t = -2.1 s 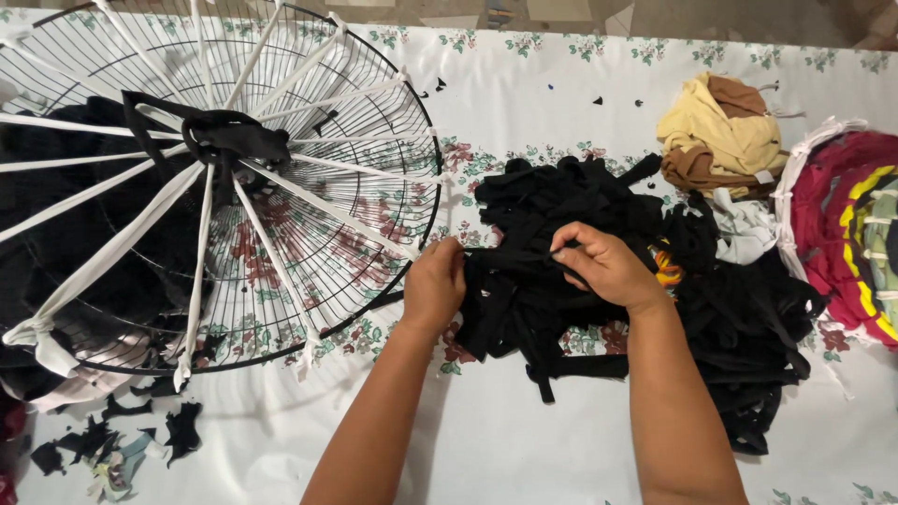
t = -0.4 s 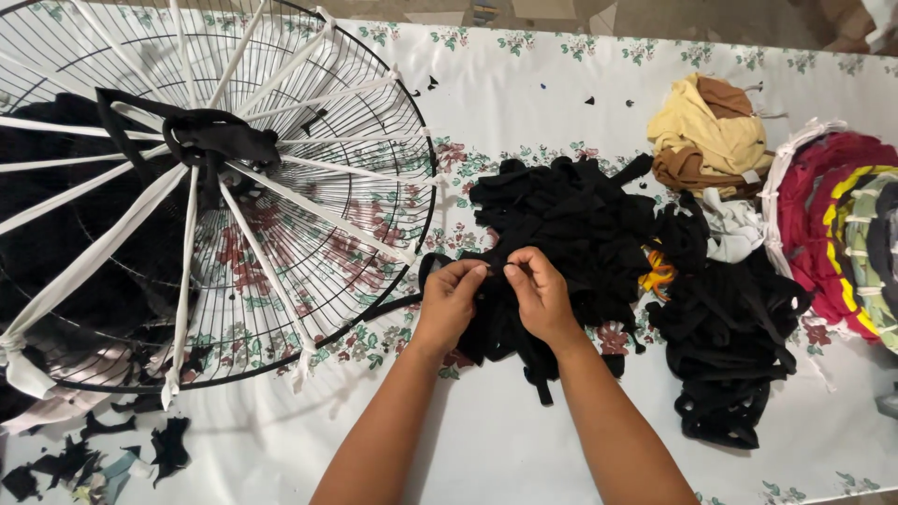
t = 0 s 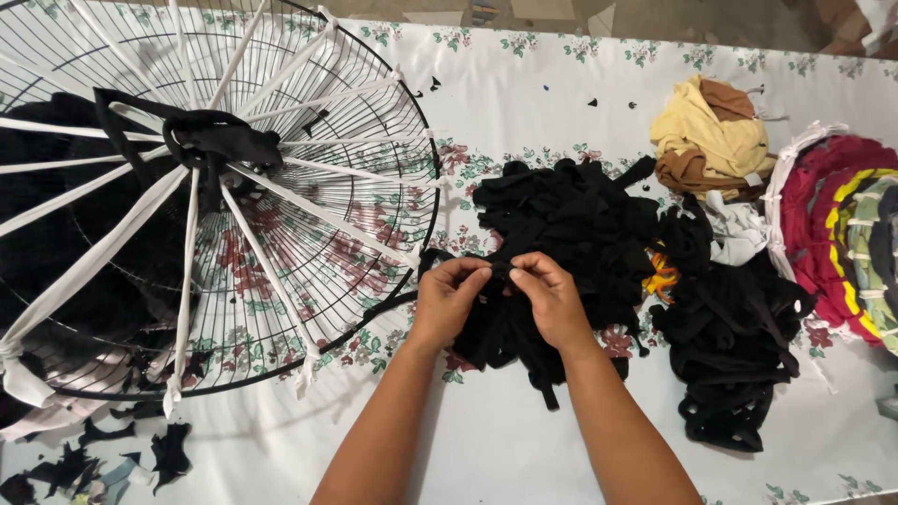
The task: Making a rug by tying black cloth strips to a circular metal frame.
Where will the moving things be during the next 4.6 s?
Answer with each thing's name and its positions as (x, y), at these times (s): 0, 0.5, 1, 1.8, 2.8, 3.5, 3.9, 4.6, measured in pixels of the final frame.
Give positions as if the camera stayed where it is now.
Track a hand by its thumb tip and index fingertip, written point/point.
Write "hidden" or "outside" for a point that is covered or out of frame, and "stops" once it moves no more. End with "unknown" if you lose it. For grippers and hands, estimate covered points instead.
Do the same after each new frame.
long black cloth strip: (501, 267) (511, 279) (521, 279) (528, 287) (528, 283) (521, 289) (536, 264) (543, 287)
left hand: (486, 273)/(490, 268) (490, 279)/(489, 271) (481, 273)/(459, 256) (511, 292)/(494, 297) (470, 261)/(458, 289) (532, 315)/(530, 268) (488, 256)/(490, 278) (503, 282)/(492, 297)
right hand: (517, 273)/(512, 266) (532, 277)/(529, 279) (558, 268)/(556, 275) (553, 267)/(565, 285) (583, 255)/(593, 284) (525, 274)/(538, 297) (586, 221)/(587, 224) (592, 212)/(581, 203)

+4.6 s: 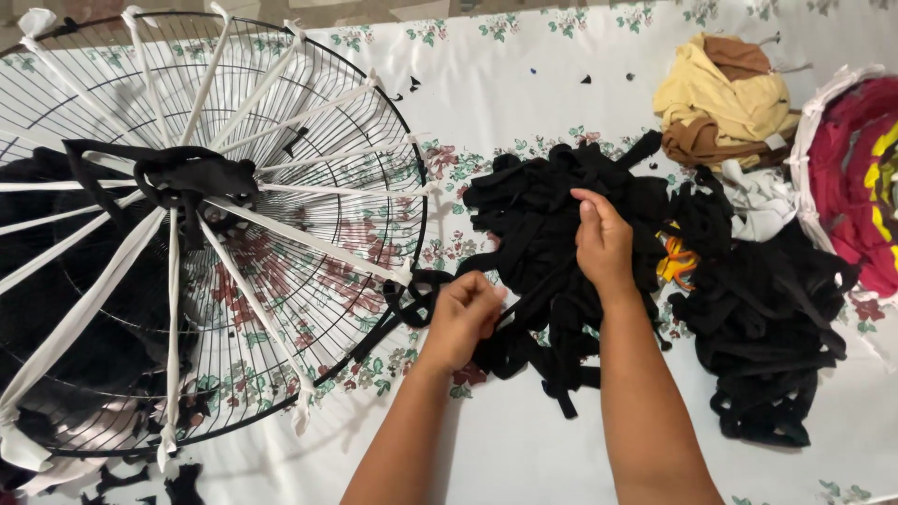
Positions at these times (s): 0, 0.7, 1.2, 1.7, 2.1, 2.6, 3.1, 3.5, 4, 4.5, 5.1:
long black cloth strip: (536, 288) (540, 281) (532, 280) (543, 276) (533, 285) (536, 275) (524, 289) (512, 270) (527, 281) (533, 286) (540, 282)
left hand: (492, 287)/(481, 304) (512, 327)/(501, 333) (436, 279)/(444, 298) (520, 297)/(502, 295) (496, 299)/(477, 324) (493, 293)/(495, 280) (525, 307)/(515, 276) (470, 270)/(463, 301) (451, 268)/(450, 303) (489, 285)/(468, 312) (523, 313)/(505, 261)
right hand: (582, 203)/(571, 194) (586, 226)/(558, 225) (570, 212)/(561, 211) (589, 205)/(562, 214) (581, 206)/(559, 217) (588, 211)/(570, 215) (525, 251)/(510, 246) (555, 216)/(538, 218) (590, 205)/(556, 218) (588, 198)/(568, 202) (579, 218)/(554, 223)

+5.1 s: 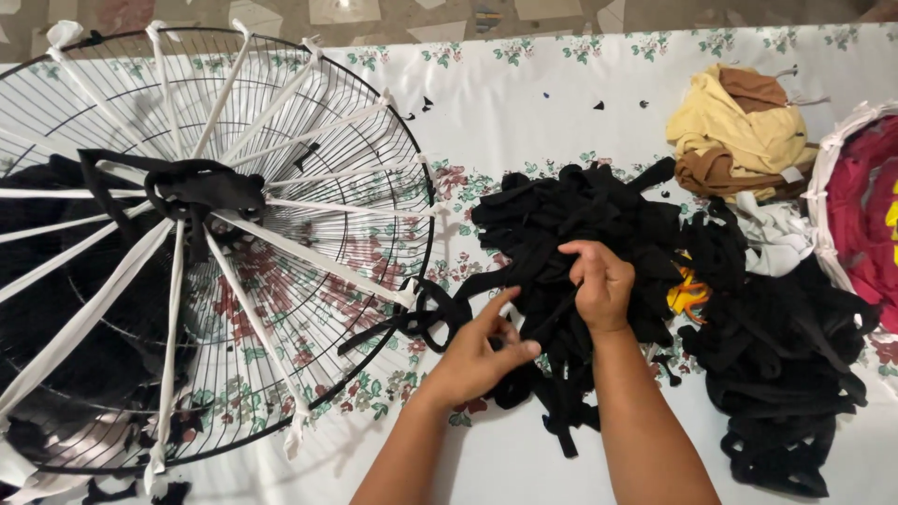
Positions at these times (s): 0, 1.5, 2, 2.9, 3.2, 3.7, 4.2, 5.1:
long black cloth strip: (550, 311) (556, 328) (550, 312) (499, 307) (476, 312) (532, 302) (520, 281) (508, 321)
left hand: (532, 344)/(515, 288) (545, 369)/(516, 383) (541, 349)/(522, 371) (448, 296)/(469, 317) (467, 316)/(465, 289) (517, 345)/(519, 335) (520, 327)/(493, 287) (498, 330)/(486, 286)
right hand: (592, 246)/(566, 250) (593, 234)/(566, 246) (582, 243)/(560, 252) (498, 331)/(493, 277) (497, 335)/(481, 305) (563, 295)/(547, 277) (548, 286)/(542, 264) (527, 328)/(511, 303)

